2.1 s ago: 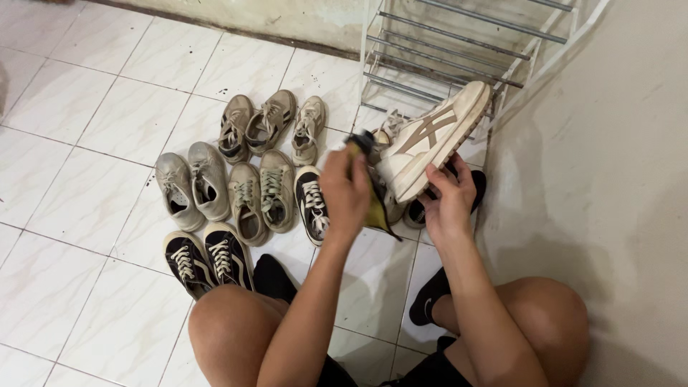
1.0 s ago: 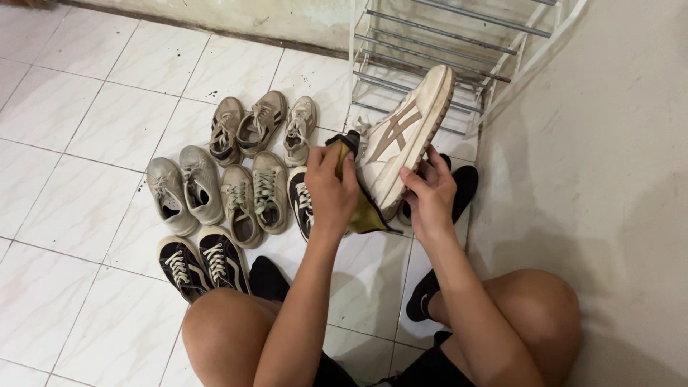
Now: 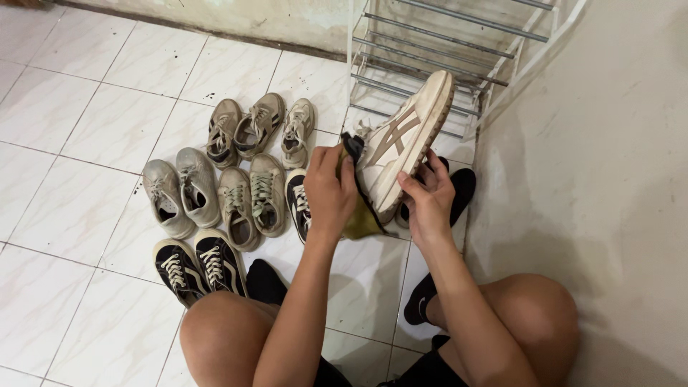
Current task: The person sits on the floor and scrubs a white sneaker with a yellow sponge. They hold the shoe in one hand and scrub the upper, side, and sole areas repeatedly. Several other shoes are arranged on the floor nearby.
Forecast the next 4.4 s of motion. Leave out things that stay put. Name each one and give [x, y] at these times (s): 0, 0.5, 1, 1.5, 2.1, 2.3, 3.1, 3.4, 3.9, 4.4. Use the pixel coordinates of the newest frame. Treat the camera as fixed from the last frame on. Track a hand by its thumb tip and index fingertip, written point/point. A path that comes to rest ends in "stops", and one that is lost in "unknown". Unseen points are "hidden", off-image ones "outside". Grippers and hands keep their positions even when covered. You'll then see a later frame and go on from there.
white sneaker with tan stripes: [403, 140] [433, 130] [415, 136] [419, 135] [421, 136] [431, 136] [413, 137] [423, 131] [407, 142] [422, 138]
yellow and black sponge cloth: [357, 185] [399, 171] [358, 171] [389, 201] [378, 185] [402, 208] [366, 173] [394, 184] [353, 178] [392, 172]
left hand: [347, 157]/[345, 146] [401, 189]/[406, 164] [367, 165]/[364, 154] [393, 183]/[392, 171] [397, 187]/[396, 177] [408, 197]/[405, 182] [378, 170]/[380, 162] [400, 185]/[400, 174] [346, 157]/[343, 152] [396, 180]/[396, 167]
right hand: [403, 175]/[424, 149] [424, 167]/[445, 152] [401, 176]/[429, 150] [408, 175]/[434, 150] [414, 169]/[439, 150] [423, 166]/[449, 153] [403, 174]/[429, 148] [422, 167]/[442, 149] [411, 172]/[430, 152] [419, 174]/[437, 152]

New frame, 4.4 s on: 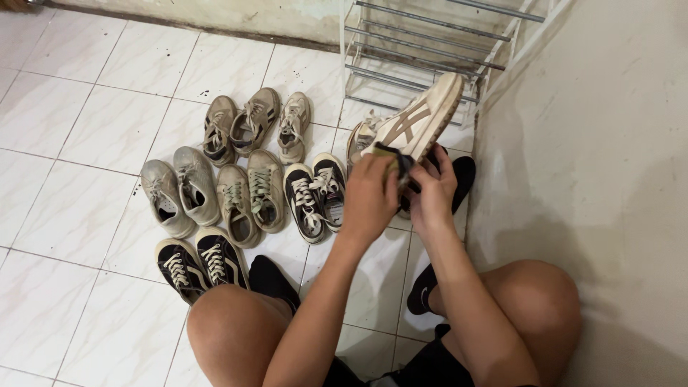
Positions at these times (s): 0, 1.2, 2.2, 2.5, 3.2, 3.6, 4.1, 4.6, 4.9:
white sneaker with tan stripes: [417, 129] [401, 129] [406, 137] [394, 139] [400, 132] [393, 139] [410, 129] [398, 136] [421, 132]
yellow and black sponge cloth: [388, 164] [385, 191] [390, 191] [364, 200] [378, 201] [347, 174] [381, 189] [335, 180] [382, 176]
left hand: [392, 173]/[392, 159] [382, 176]/[376, 172] [390, 179]/[383, 176] [349, 157]/[344, 156] [374, 172]/[368, 167] [354, 161]/[350, 156] [382, 179]/[378, 166] [353, 158]/[351, 148] [408, 189]/[409, 176]
right hand: [415, 165]/[433, 143] [398, 166]/[422, 140] [405, 168]/[426, 149] [387, 175]/[413, 149] [394, 171]/[418, 143] [384, 179]/[410, 148] [406, 166]/[430, 144] [392, 172]/[419, 146] [420, 160]/[441, 145]

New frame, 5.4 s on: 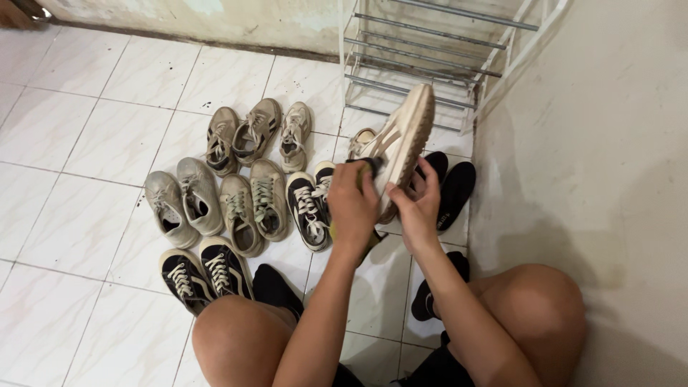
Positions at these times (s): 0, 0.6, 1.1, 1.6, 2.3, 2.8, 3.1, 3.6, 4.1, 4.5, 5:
white sneaker with tan stripes: [400, 146] [419, 145] [406, 148] [411, 143] [394, 146] [406, 146] [388, 150] [417, 145] [414, 143] [417, 138] [412, 144]
yellow and black sponge cloth: [362, 188] [382, 196] [379, 207] [390, 201] [363, 197] [389, 214] [358, 199] [380, 201] [382, 197] [386, 186] [383, 201]
left hand: [366, 172]/[365, 164] [403, 199]/[401, 188] [370, 176]/[367, 173] [388, 189]/[385, 186] [354, 173]/[351, 173] [387, 186]/[380, 184] [348, 167]/[342, 166] [404, 196]/[397, 190] [377, 173]/[371, 171] [384, 169]/[379, 166] [384, 180]/[376, 178]
right hand: [390, 184]/[415, 155] [414, 173]/[439, 154] [389, 189]/[419, 157] [402, 180]/[430, 155] [382, 190]/[410, 155] [401, 182]/[424, 156] [378, 194]/[404, 159] [416, 177]/[439, 157] [399, 183]/[427, 157] [403, 179]/[434, 154] [397, 183]/[425, 159]

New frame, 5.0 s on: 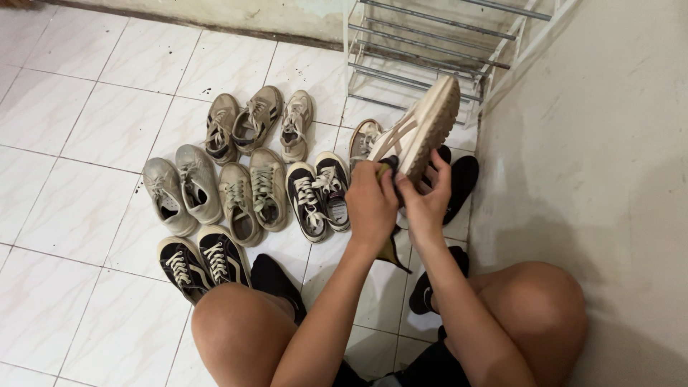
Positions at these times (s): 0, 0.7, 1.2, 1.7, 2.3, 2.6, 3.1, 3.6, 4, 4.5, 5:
white sneaker with tan stripes: [417, 135] [411, 133] [392, 144] [425, 135] [392, 134] [369, 144] [365, 164] [363, 164] [367, 165] [361, 145] [369, 156]
yellow and black sponge cloth: [387, 193] [381, 188] [358, 204] [372, 182] [332, 176] [317, 180] [310, 185] [306, 177] [307, 165] [371, 177] [347, 184]
left hand: [388, 172]/[380, 170] [389, 179]/[382, 178] [335, 164]/[331, 168] [392, 181]/[365, 170] [355, 161]/[323, 155] [332, 164]/[302, 157] [328, 174]/[306, 158] [313, 163]/[302, 156] [327, 174]/[306, 154] [399, 201]/[387, 168] [344, 173]/[334, 164]
right hand: [401, 176]/[430, 151] [401, 174]/[431, 147] [384, 185]/[415, 154] [411, 167]/[446, 155] [382, 187]/[413, 160] [413, 182]/[421, 136] [414, 204]/[408, 169] [398, 204]/[405, 173] [395, 201]/[404, 171] [399, 190]/[408, 162] [405, 195]/[409, 167]

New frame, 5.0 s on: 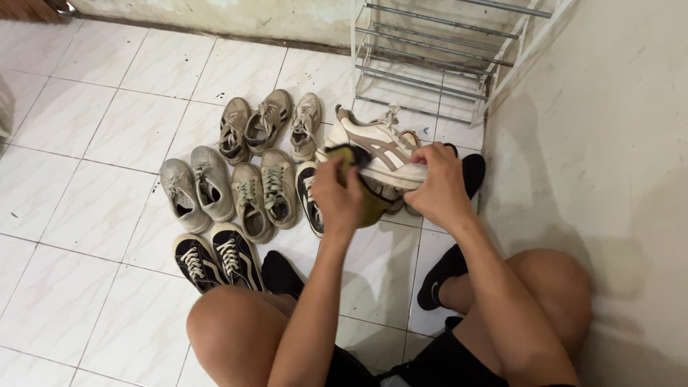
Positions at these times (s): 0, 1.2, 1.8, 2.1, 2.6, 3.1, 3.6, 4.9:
yellow and black sponge cloth: [355, 177] [326, 151] [347, 175] [339, 150] [335, 173] [359, 179] [379, 171] [355, 159]
left hand: [352, 167]/[342, 158] [330, 160]/[321, 152] [331, 158]/[332, 155] [354, 160]/[345, 151] [337, 158]/[324, 146] [399, 192]/[391, 168] [384, 183]/[387, 170] [366, 167]/[357, 157]

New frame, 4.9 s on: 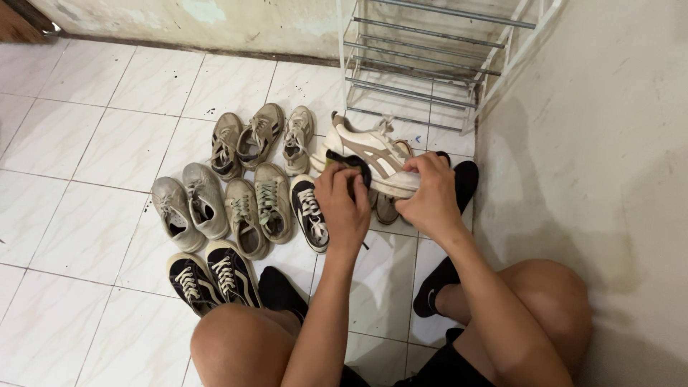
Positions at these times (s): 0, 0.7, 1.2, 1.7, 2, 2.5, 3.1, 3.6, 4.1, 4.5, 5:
yellow and black sponge cloth: [350, 170] [332, 201] [364, 199] [304, 172] [360, 184] [350, 176] [361, 189] [316, 178] [368, 184] [352, 193] [344, 188]
left hand: [362, 177]/[352, 168] [376, 187]/[371, 176] [362, 189]/[357, 176] [309, 170]/[300, 165] [382, 189]/[377, 178] [357, 175]/[349, 168] [387, 193]/[385, 178] [320, 177]/[316, 169] [383, 196]/[383, 181] [345, 182]/[343, 171] [372, 185]/[369, 174]

